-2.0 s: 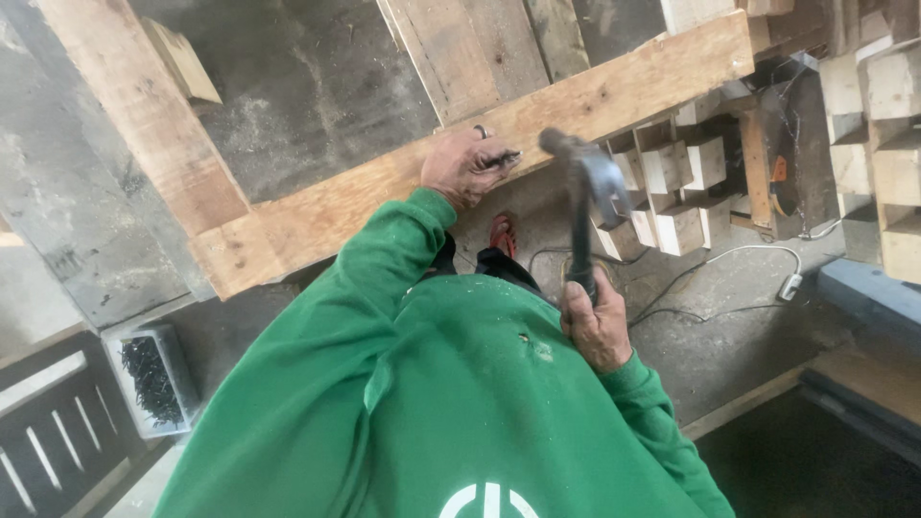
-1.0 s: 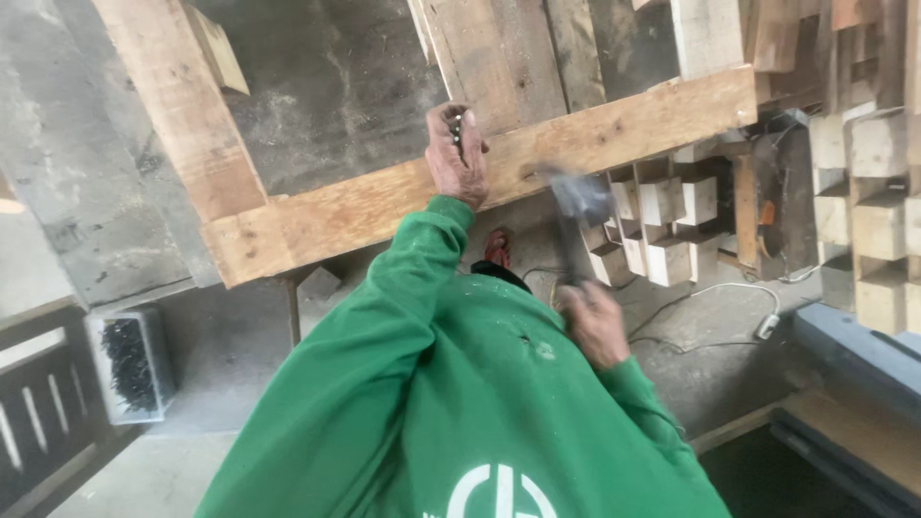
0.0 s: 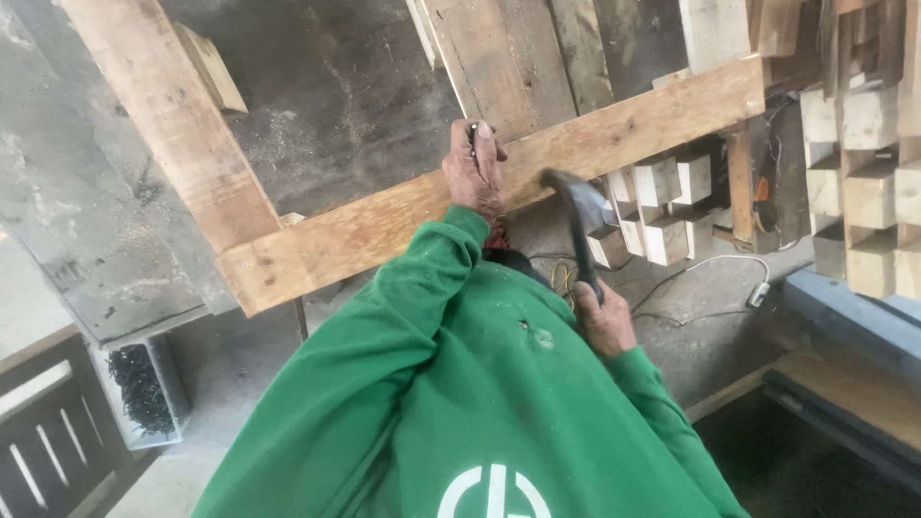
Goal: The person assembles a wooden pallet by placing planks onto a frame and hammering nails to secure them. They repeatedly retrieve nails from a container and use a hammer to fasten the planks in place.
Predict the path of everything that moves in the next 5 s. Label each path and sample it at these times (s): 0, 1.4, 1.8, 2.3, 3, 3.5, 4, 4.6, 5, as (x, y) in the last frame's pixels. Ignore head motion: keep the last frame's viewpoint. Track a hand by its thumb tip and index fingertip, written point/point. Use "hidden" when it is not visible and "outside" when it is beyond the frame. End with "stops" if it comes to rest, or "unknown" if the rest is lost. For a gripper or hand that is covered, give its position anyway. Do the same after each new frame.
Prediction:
claw hammer with black grip: (580, 242) outside outside outside outside outside outside outside outside
bunch of dark nails: (472, 138) hidden hidden outside outside outside outside outside outside
left hand: (481, 135)/(486, 141) outside outside outside outside outside outside outside outside
right hand: (593, 294)/(589, 303) outside outside outside outside outside outside outside (672, 1)/outside

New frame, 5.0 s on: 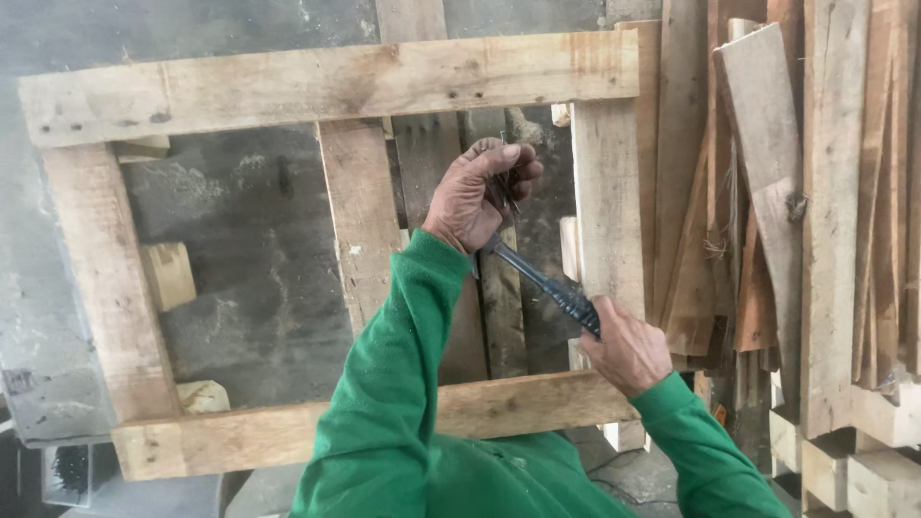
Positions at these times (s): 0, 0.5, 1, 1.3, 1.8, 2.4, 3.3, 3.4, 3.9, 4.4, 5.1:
claw hammer with black grip: (544, 283) (623, 272) (637, 209) (683, 176) (890, 154) (727, 191) (815, 114) (678, 127) (441, 136) (255, 167) (129, 164)
bunch of dark nails: (504, 184) (539, 79) (583, 71) (597, 73) (569, 62) (555, 53) (529, 41) (506, 45) (306, 184) (51, 121) (102, 134)
left hand: (510, 150)/(500, 155) (576, 78)/(571, 76) (609, 69)/(604, 61) (619, 75)/(614, 67) (577, 52)/(585, 36) (560, 33)/(562, 19) (542, 25)/(548, 15) (518, 38)/(523, 32) (277, 152)/(286, 151) (47, 100)/(55, 100) (101, 121)/(105, 123)
right hand: (587, 328)/(596, 305) (605, 345)/(612, 322) (622, 266)/(624, 268) (664, 239)/(651, 238) (733, 224)/(727, 200) (725, 199)/(703, 205) (710, 200)/(694, 194) (662, 180)/(649, 194) (457, 189)/(467, 198) (269, 230)/(287, 232) (133, 206)/(181, 206)

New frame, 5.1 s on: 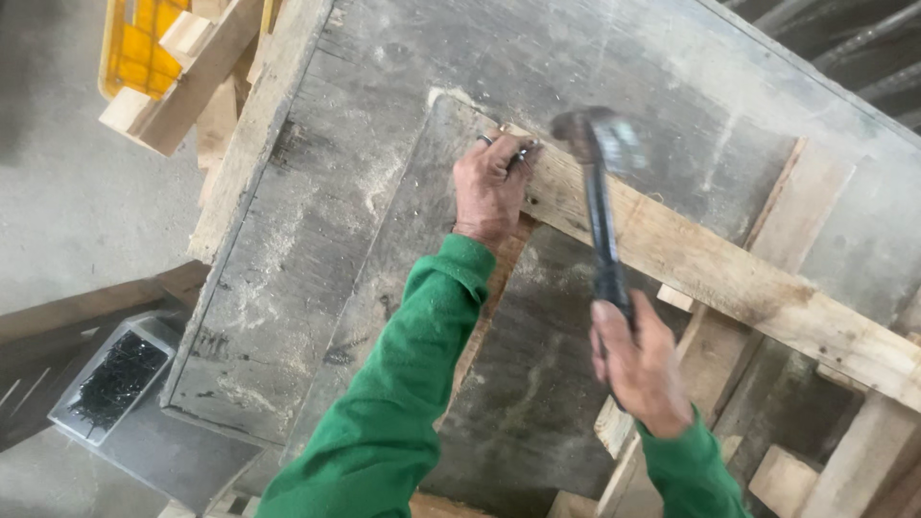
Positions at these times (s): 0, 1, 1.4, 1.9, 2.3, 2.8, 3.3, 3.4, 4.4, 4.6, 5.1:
claw hammer with black grip: (604, 252) (665, 300) (601, 359) (672, 304) (575, 207) (576, 201) (590, 223) (624, 270) (585, 280) (590, 279) (618, 218)
pale plank with brown knot: (734, 283) (734, 283) (734, 283) (751, 300) (728, 278) (731, 279) (751, 299) (716, 256) stops
bunch of dark nails: (518, 155) (497, 114) (491, 115) (497, 204) (501, 206) (496, 209) (484, 200) (482, 189) (478, 105) hidden hidden
left hand: (538, 150)/(531, 148) (522, 118)/(525, 128) (528, 119)/(513, 108) (523, 201)/(502, 183) (523, 206)/(508, 191) (518, 201)/(507, 186) (511, 194)/(498, 177) (509, 187)/(489, 149) (501, 87)/(484, 120) (468, 86)/(474, 118) (455, 90)/(457, 113)
right hand: (605, 309)/(598, 306) (665, 356)/(626, 368) (589, 433)/(581, 434) (666, 388)/(651, 373) (609, 266)/(630, 278) (618, 264)/(638, 281) (629, 296)/(625, 305) (635, 351)/(622, 339) (579, 333)/(572, 339) (593, 331)/(588, 335) (627, 262)/(616, 274)

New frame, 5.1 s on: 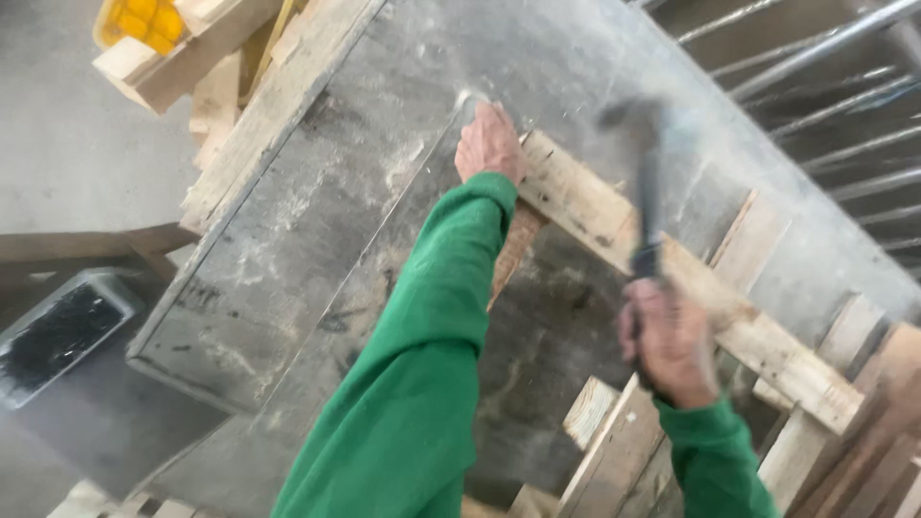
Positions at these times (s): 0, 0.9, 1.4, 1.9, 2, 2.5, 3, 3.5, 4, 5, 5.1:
claw hammer with black grip: (648, 230) (592, 241) (602, 276) (739, 383) (745, 381) (735, 408) (714, 399) (763, 411) outside (641, 407) (639, 388)
pale plank with brown knot: (691, 281) (691, 281) (691, 281) (691, 281) (691, 281) (691, 281) (691, 281) (691, 281) (691, 281) (646, 267) (645, 261)
bunch of dark nails: hidden hidden hidden (639, 224) (676, 285) (738, 270) (764, 261) (748, 281) (740, 257) (721, 261) (724, 259)
left hand: (499, 96)/(495, 118) (495, 104)/(489, 103) (485, 105)/(464, 95) (656, 207)/(651, 211) (707, 253)/(696, 255) (758, 282)/(747, 274) (784, 275)/(771, 272) (764, 293)/(758, 286) (760, 263)/(763, 254) (728, 275)/(716, 266) (726, 274)/(717, 264)
right hand: (654, 269)/(635, 282) (629, 290)/(612, 282) (601, 323)/(589, 325) (729, 412)/(702, 419) (735, 425)/(709, 429) (724, 445)/(699, 447) (708, 439)/(683, 432) (749, 458)/(718, 450) (865, 509)/(824, 473) (664, 476)/(667, 453) (661, 443)/(670, 422)

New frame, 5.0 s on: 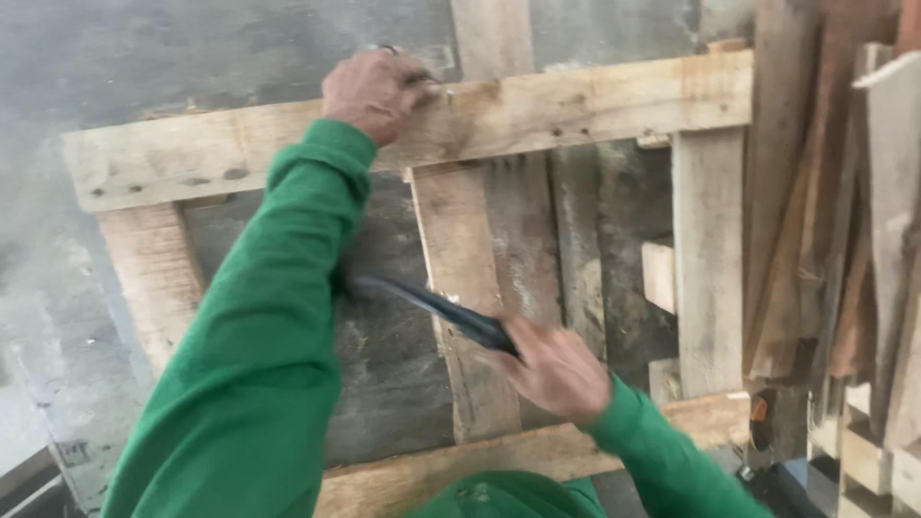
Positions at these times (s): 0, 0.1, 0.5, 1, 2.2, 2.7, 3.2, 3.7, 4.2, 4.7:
claw hammer with black grip: (432, 305) (396, 298) (456, 241) (546, 269) (807, 202) (571, 232) (591, 409) (592, 443) (678, 446) (703, 432)
pale plank with brown knot: (432, 127) (435, 120) (425, 133) (486, 141) stops
bunch of dark nails: (420, 81) (423, 74) (415, 86) (357, 57) (330, 37) (303, 31) (457, 245) (542, 407) hidden hidden
left hand: (436, 90)/(431, 86) (434, 91)/(431, 82) (430, 91)/(422, 81) (363, 34)/(367, 32) (332, 18)/(332, 32) (308, 3)/(300, 0) (444, 234)/(458, 208) (531, 398)/(554, 403) (699, 424)/(725, 430) (696, 395)/(712, 409)
right hand: (492, 356)/(500, 324) (459, 331)/(473, 297) (509, 281)/(526, 244) (567, 330)/(553, 320) (746, 268)/(680, 227) (555, 307)/(543, 301) (594, 482)/(586, 474) (639, 504)/(640, 485) (743, 479)/(750, 446) (897, 333)/outside

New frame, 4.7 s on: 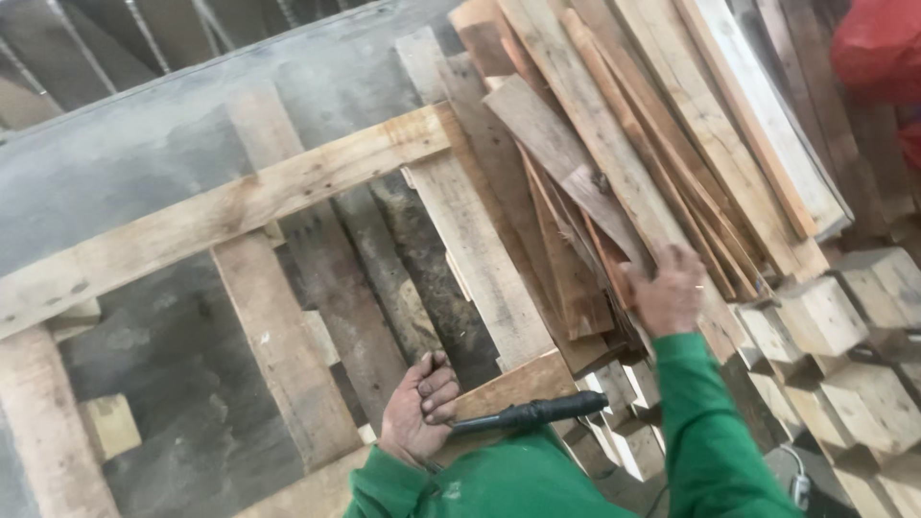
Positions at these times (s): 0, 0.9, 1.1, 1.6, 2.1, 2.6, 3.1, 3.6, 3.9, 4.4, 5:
long plank with split end: (612, 151) (308, 209) (293, 283) (312, 301) (289, 311) (302, 289) (323, 253) (263, 346) (263, 346) hidden hidden
bunch of dark nails: hidden hidden hidden hidden hidden hidden (250, 338) outside outside outside outside
left hand: (424, 359)/(433, 365) (269, 353)/(291, 350) (211, 379)/(235, 372) (229, 346)/(246, 363) (223, 342)/(239, 358) (229, 322)/(244, 339) (235, 340)/(251, 334) outside outside outside outside/(223, 500)
right hand: (612, 273)/(645, 243) (449, 274)/(445, 252) (407, 287)/(382, 267) (492, 214)/(497, 207) (505, 212)/(508, 203) (502, 199)/(503, 194) (501, 191)/(502, 186) (355, 386)/(357, 389) outside outside outside

